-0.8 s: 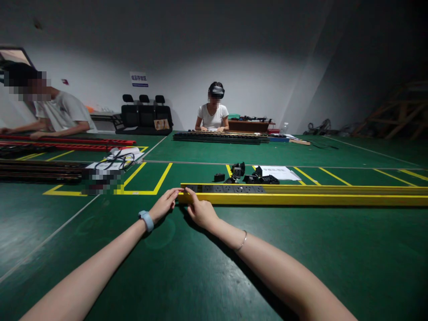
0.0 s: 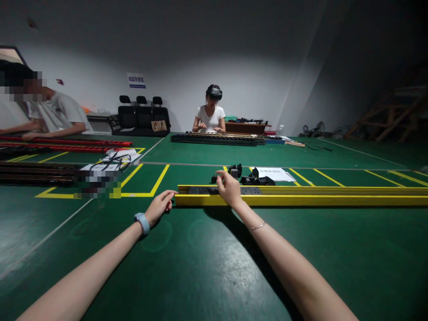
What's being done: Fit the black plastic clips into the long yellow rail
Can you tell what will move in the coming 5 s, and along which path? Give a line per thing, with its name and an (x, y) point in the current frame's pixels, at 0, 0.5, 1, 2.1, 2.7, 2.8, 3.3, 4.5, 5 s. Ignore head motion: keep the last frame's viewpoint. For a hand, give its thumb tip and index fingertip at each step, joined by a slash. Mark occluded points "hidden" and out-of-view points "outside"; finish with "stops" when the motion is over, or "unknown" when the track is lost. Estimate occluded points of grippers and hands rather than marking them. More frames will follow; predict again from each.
black plastic clip: (196, 191) (193, 190) (212, 192) stops
black plastic clip: (255, 173) (255, 173) (256, 174) (251, 166) (188, 193) (184, 194) (168, 189) (171, 191) (171, 193)
left hand: (175, 194)/(178, 194) (174, 194)/(177, 195) (175, 194)/(177, 195) (175, 195)/(177, 195) (185, 203)/(184, 194) (181, 199)/(180, 192) (163, 186)/(166, 186) (167, 189)/(171, 190) (169, 189)/(173, 190)
right hand: (217, 180)/(214, 176) (199, 196)/(197, 196) (258, 178)/(263, 175) (247, 170)/(251, 160) (187, 206)/(194, 183) (184, 212)/(190, 188) (174, 230)/(168, 206) (169, 232)/(164, 224) (169, 232)/(165, 224)

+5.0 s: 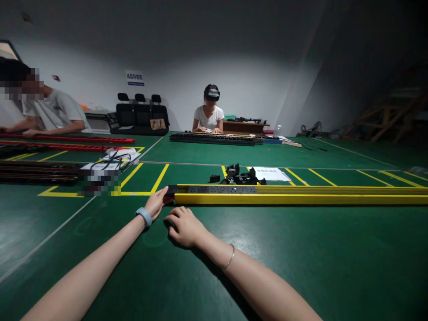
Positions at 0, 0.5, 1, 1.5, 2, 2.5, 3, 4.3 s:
long yellow rail: (300, 196) (300, 196) (299, 197) (298, 199) (279, 197) (274, 192) (275, 193) (278, 193)
black plastic clip: (171, 192) (180, 190) (152, 187) stops
left hand: (169, 188)/(173, 189) (175, 192)/(175, 195) (179, 197)/(178, 196) (166, 195)/(163, 195) (142, 196)/(138, 196) (153, 194)/(143, 196) (154, 194)/(145, 196) (210, 209)/(214, 193)
right hand: (169, 229)/(165, 221) (169, 228)/(167, 221) (170, 229)/(167, 222) (227, 203)/(223, 195) (219, 199)/(219, 191) (223, 194)/(225, 187) (224, 196)/(223, 187) (223, 199)/(221, 190)

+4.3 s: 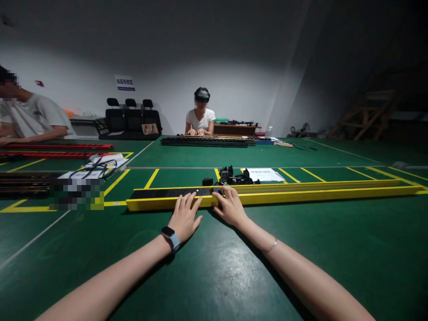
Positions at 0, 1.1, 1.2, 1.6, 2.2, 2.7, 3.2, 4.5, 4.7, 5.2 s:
right hand: (215, 203)/(213, 194) (215, 201)/(216, 195) (214, 201)/(216, 195) (213, 201)/(217, 193) (215, 198)/(219, 193) (218, 199)/(220, 194) (210, 208)/(205, 199) (208, 203)/(207, 191) (209, 202)/(209, 191) (207, 205)/(206, 194)

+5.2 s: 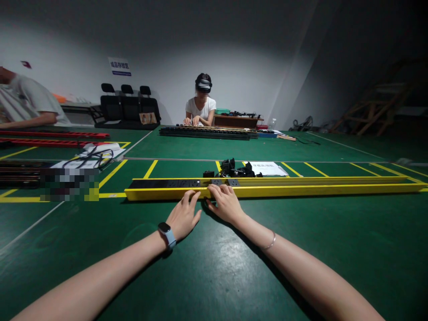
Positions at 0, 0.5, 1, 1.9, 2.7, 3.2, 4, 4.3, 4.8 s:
left hand: (200, 209)/(201, 192) (199, 209)/(200, 191) (200, 210)/(200, 189) (197, 208)/(196, 188) (195, 208)/(194, 192) stops
right hand: (209, 200)/(208, 189) (212, 197)/(213, 187) (210, 200)/(205, 188) (203, 196)/(198, 184) (199, 197)/(194, 189) (199, 196)/(196, 188) (203, 193)/(204, 182) (203, 194)/(203, 183) (199, 200)/(195, 189)

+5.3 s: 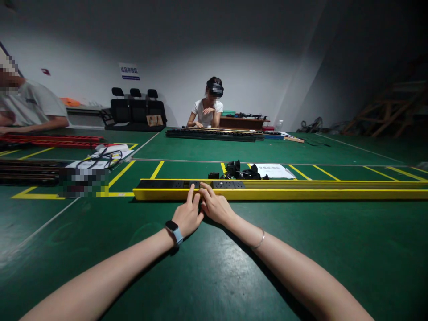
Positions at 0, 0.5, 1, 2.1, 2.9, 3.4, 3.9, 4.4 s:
long yellow rail: (279, 191) (279, 191) (279, 191) (280, 191) (296, 191) (300, 191) stops
left hand: (201, 210)/(200, 197) (199, 206)/(196, 195) (200, 208)/(200, 193) (198, 205)/(195, 192) (200, 208)/(199, 191) (199, 208)/(200, 187) stops
right hand: (203, 201)/(199, 191) (204, 202)/(199, 191) (205, 203)/(197, 189) (198, 193)/(194, 191) (223, 192)/(222, 192) (212, 203)/(207, 188) (212, 202)/(208, 188) (210, 204)/(204, 187)

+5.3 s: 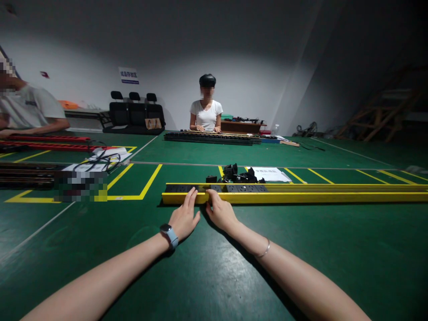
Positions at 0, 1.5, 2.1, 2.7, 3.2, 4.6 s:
left hand: (198, 211)/(199, 190) (198, 210)/(197, 195) (197, 211)/(197, 193) (197, 209)/(196, 192) (197, 210)/(195, 194) (196, 209)/(192, 197)

